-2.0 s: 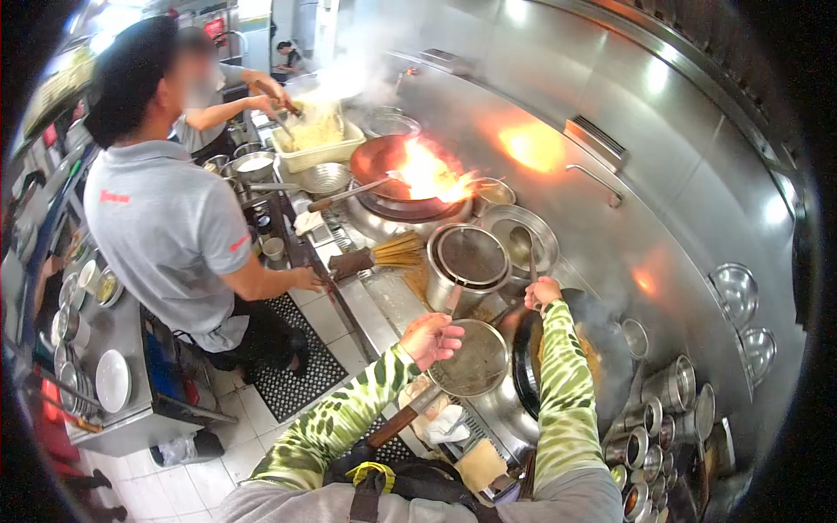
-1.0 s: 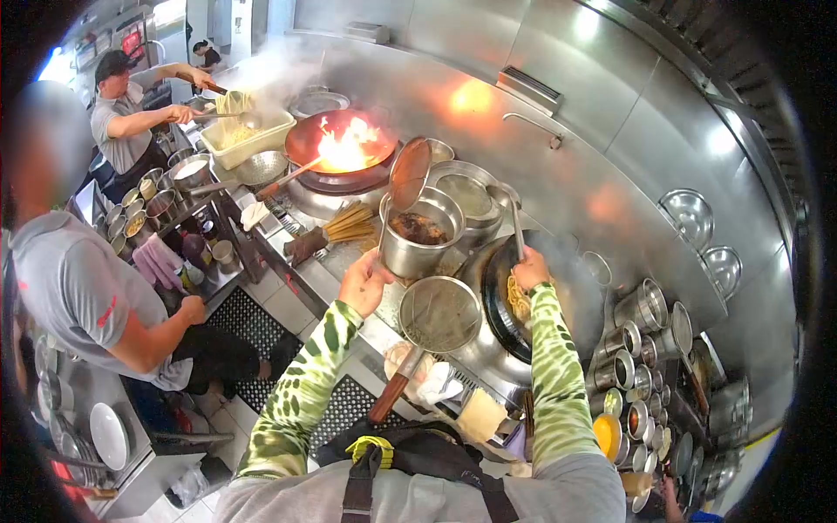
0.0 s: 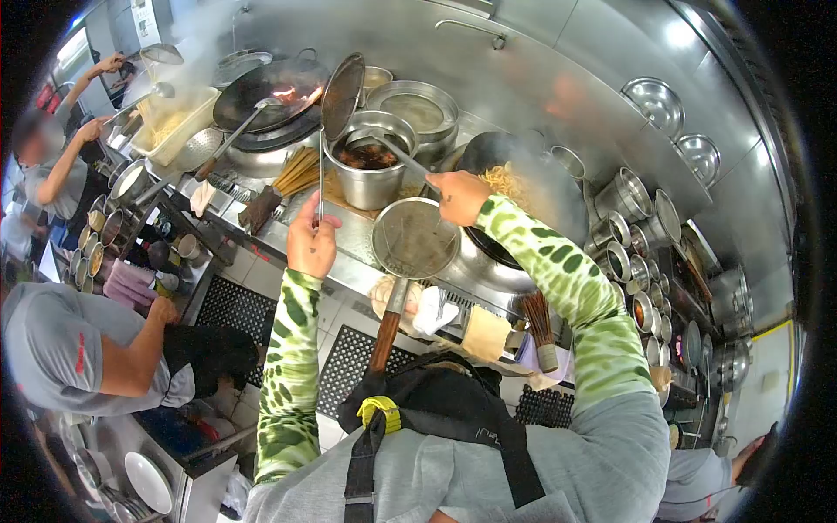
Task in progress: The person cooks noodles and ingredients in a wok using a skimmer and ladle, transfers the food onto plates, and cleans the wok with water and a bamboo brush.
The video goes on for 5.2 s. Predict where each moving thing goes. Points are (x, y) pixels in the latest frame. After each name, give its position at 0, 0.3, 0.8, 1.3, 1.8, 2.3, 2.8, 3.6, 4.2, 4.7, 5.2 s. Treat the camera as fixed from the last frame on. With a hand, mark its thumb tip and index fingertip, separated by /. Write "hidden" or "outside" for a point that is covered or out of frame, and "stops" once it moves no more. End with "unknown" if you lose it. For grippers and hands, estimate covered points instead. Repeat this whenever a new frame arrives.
long-handled steel ladle: (399, 154) (401, 156) (405, 144) (394, 163) (378, 154) (393, 152) (393, 149) (392, 152) (397, 153) (403, 156) (413, 148)
fine-mesh skimmer with flat steel handle: (340, 106) (338, 109) (322, 111) (313, 120) (312, 122) (306, 125) (307, 118) (309, 120) (314, 119) (319, 119) (327, 128)
fried chicken pieces: (368, 156) (368, 156) (368, 156) (368, 156) (368, 156) (368, 156) (368, 156) (357, 149) (366, 147) (370, 144) (373, 133)
left hand: (325, 221)/(320, 193) (322, 227)/(314, 200) (308, 243)/(301, 213) (309, 244)/(300, 215) (311, 242)/(305, 214) (306, 246)/(299, 217) (305, 240)/(297, 213) (304, 244)/(297, 218) (306, 245)/(299, 216) (308, 241)/(301, 216) (319, 211)/(315, 189)
right hand: (447, 203)/(436, 183) (434, 183)/(436, 191) (416, 133)/(427, 140) (436, 186)/(425, 164) (427, 171)/(410, 161) (444, 157)/(439, 153) (414, 146)/(419, 145) (424, 152)/(431, 154) (422, 143)/(427, 152) (423, 159)/(427, 164) (459, 171)/(451, 162)

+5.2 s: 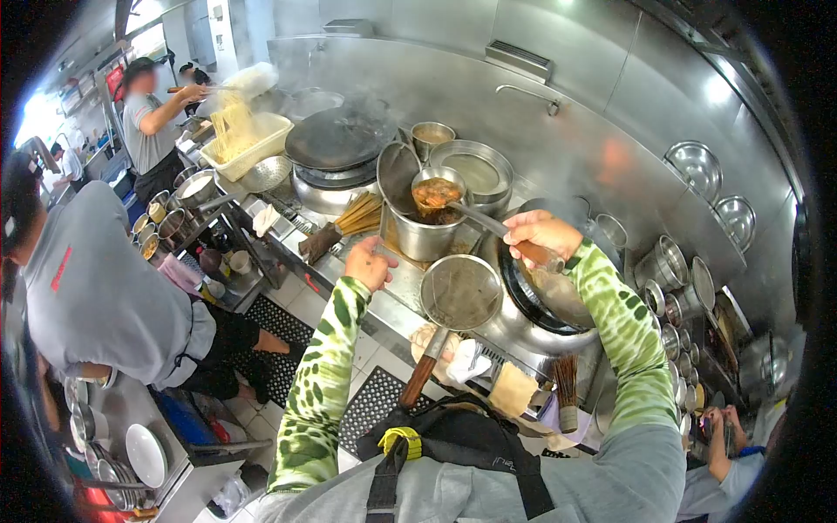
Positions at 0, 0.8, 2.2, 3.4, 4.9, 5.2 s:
long-handled steel ladle: (471, 213) (493, 193) (474, 214) (478, 227) (505, 210) (490, 201)
fine-mesh skimmer with flat steel handle: (396, 184) (415, 181) (401, 181) (369, 195) (416, 199) (426, 164)
fried chicken pieces: (435, 194) (429, 171) (414, 171) (378, 183) (429, 183) (438, 149)
left hand: (381, 258)/(379, 238) (389, 249)/(390, 234) (380, 247)/(381, 234) (360, 268)/(358, 250) (373, 263)/(381, 249) (378, 232)/(384, 217)
right hand: (508, 238)/(502, 228) (527, 254)/(521, 233) (507, 217)/(498, 212) (556, 240)/(543, 231) (541, 278)/(537, 273) (548, 264)/(537, 238)

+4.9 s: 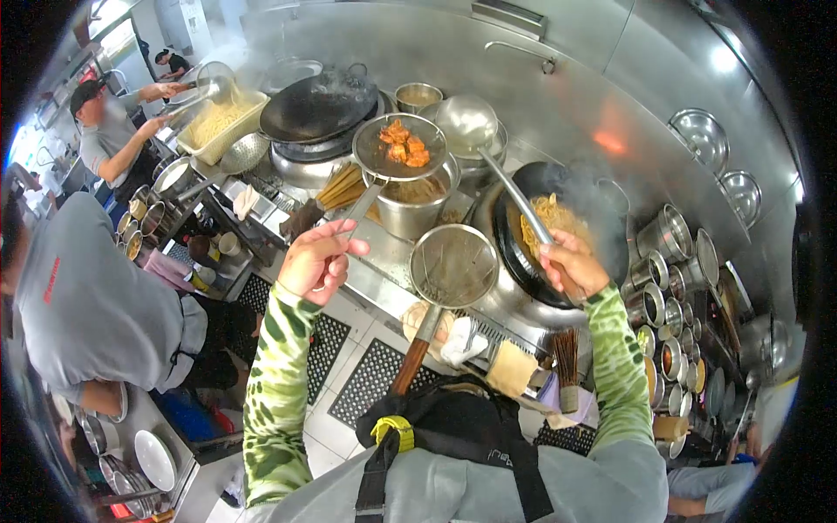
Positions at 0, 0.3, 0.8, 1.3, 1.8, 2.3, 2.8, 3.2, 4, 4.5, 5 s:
long-handled steel ladle: (497, 170) (479, 160) (453, 152) (443, 160) (439, 163) (453, 163) (457, 176) (448, 187) (442, 198) (450, 206) (454, 210)
fine-mesh skimmer with flat steel handle: (388, 163) (395, 122) (398, 106) (402, 109) (395, 129) (388, 152) (372, 132) (369, 133) (371, 136) (368, 148) (365, 145)
fried chicken pieces: (404, 144) (410, 102) (412, 89) (413, 93) (406, 115) (397, 137) (384, 116) (381, 117) (384, 119) (379, 131) (378, 126)
left hand: (343, 241)/(352, 224) (342, 207)/(351, 187) (354, 186)/(363, 171) (358, 183)/(367, 170) (360, 201)/(366, 188) (357, 219)/(364, 206) (343, 209)/(349, 195) (339, 213)/(345, 198) (340, 221)/(346, 204) (339, 234)/(345, 216) (337, 242)/(341, 222)
right hand: (543, 248)/(538, 242) (551, 232)/(536, 201) (538, 194)/(513, 174) (502, 185)/(484, 172) (486, 175)/(481, 167) (508, 161)/(494, 161) (474, 165)/(481, 170) (467, 181)/(469, 184) (488, 215)/(483, 207) (510, 258)/(498, 237) (526, 286)/(514, 255)

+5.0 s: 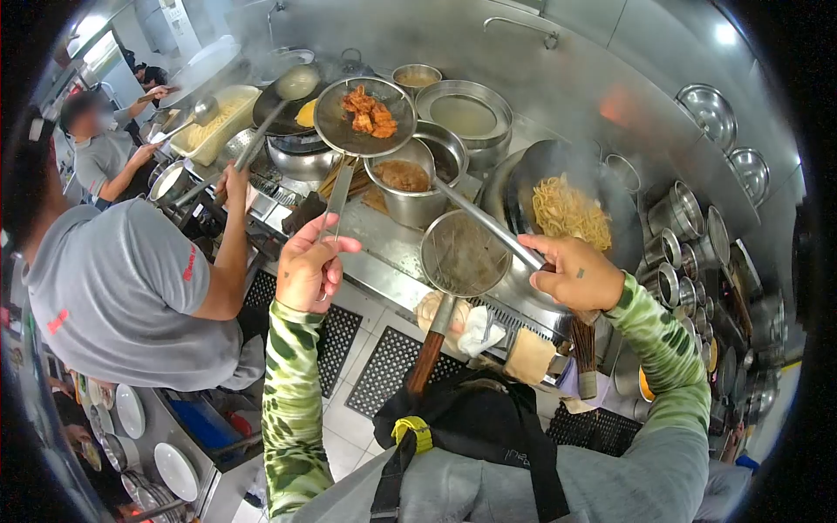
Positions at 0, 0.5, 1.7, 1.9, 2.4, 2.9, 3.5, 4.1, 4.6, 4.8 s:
long-handled steel ladle: (458, 200) (469, 202) (499, 164) (475, 168) (446, 168) (453, 164) (447, 157) (464, 152) (463, 172) (459, 170)
fine-mesh skimmer with flat steel handle: (356, 135) (339, 156) (397, 141) (404, 122) (395, 142) (389, 150) (383, 151) (379, 151) (381, 150) (362, 145)
fried chicken pieces: (369, 112) (349, 137) (413, 119) (422, 100) (411, 122) (400, 131) (394, 131) (391, 133) (392, 132) (374, 126)
left hand: (333, 243)/(336, 219) (328, 255)/(325, 234) (356, 242)/(363, 220) (356, 221)/(364, 200) (366, 212)/(370, 195) (367, 211)/(371, 199) (365, 214)/(369, 202) (363, 216)/(366, 203) (362, 219)/(366, 202) (346, 228)/(349, 209)
right hand: (540, 281)/(526, 246) (541, 256)/(527, 235) (546, 242)/(538, 208) (542, 232)/(520, 203) (504, 196)/(484, 179) (504, 174)/(496, 160) (504, 155)/(502, 153) (521, 140)/(501, 141) (504, 168)/(504, 164) (497, 168)/(500, 165)

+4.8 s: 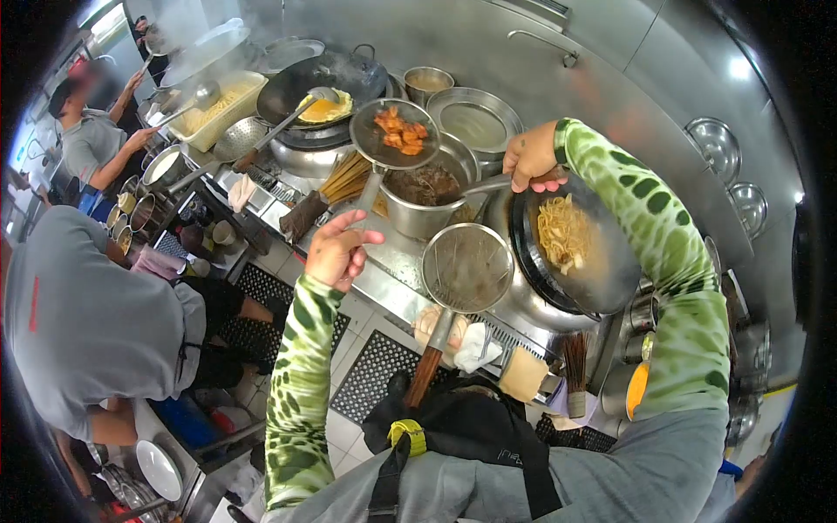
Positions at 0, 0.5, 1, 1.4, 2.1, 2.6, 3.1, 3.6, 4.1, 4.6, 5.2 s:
long-handled steel ladle: (481, 186) (467, 194) (465, 200) (473, 208) (500, 216) (523, 193) (494, 185) (482, 184) (505, 176) (514, 183) (504, 159)
fine-mesh skimmer with flat steel handle: (386, 149) (333, 186) (332, 185) (337, 176) (347, 179) (418, 195) (413, 194) (418, 191) (419, 171) (412, 176) (411, 187)
fried chicken pieces: (400, 131) (337, 165) (337, 165) (346, 157) (363, 161) (443, 185) (430, 179) (435, 180) (436, 157) (429, 162) (424, 173)
left hand: (362, 234)/(365, 214) (328, 285)/(328, 266) (330, 286)/(330, 267) (332, 278)/(332, 259) (337, 287)/(335, 263) (386, 290)/(389, 269) (390, 291)/(391, 267) (396, 287)/(399, 265) (392, 283)/(394, 257) stops
right hand: (520, 189)/(521, 186) (530, 196)/(526, 193) (537, 205)/(534, 208) (560, 228)/(551, 229) (588, 254)/(579, 254) (588, 265)/(577, 252) (534, 326)/(540, 281) (519, 312)/(525, 270) (539, 291)/(543, 251) (536, 297)/(543, 260) (538, 305)/(542, 261)

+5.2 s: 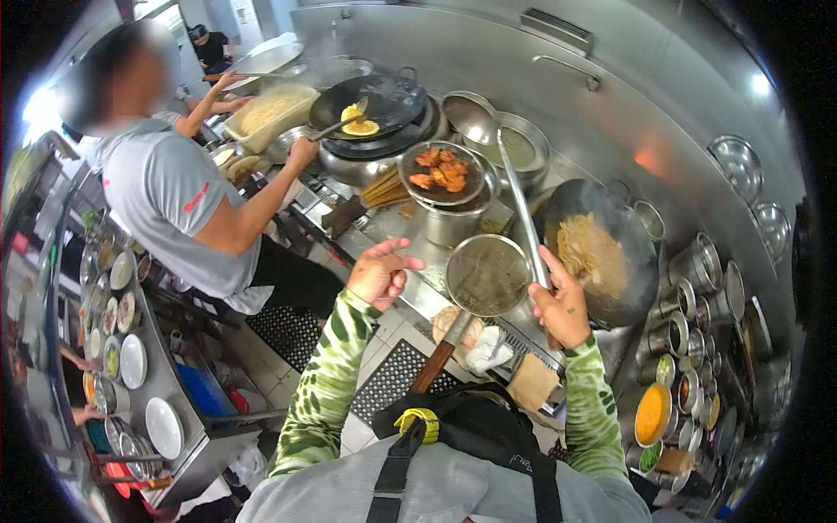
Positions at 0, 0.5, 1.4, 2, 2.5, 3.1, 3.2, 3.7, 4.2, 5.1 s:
long-handled steel ladle: (506, 160) (502, 183) (504, 214) (532, 268) (435, 425) (180, 445) (159, 434) (119, 401) (119, 403) (84, 314)
fried chicken pieces: (439, 170) (444, 171) (477, 168) (495, 211) (369, 401) (153, 444) (135, 433) (103, 405) (104, 409) (71, 315)
red-handled utensil: hidden hidden hidden hidden hidden (122, 472) (108, 459) (114, 461) (109, 462) (114, 470)
left hand: (404, 260)/(408, 243) (409, 261)/(411, 243) (421, 257)/(424, 241) (367, 251)/(377, 254) (316, 430)/(317, 426) (123, 466)/(118, 471) (111, 455)/(108, 461) (106, 452)/(109, 454) (102, 451)/(107, 451) (109, 459)/(111, 459)
right hand: (535, 290)/(541, 252) (527, 298)/(535, 261) (545, 255)/(535, 249) (606, 366)/(585, 326) (542, 469)/(516, 439) (215, 452)/(209, 437) (188, 437)/(185, 425) (132, 394)/(133, 389) (134, 393)/(136, 390) (97, 307)/(95, 305)

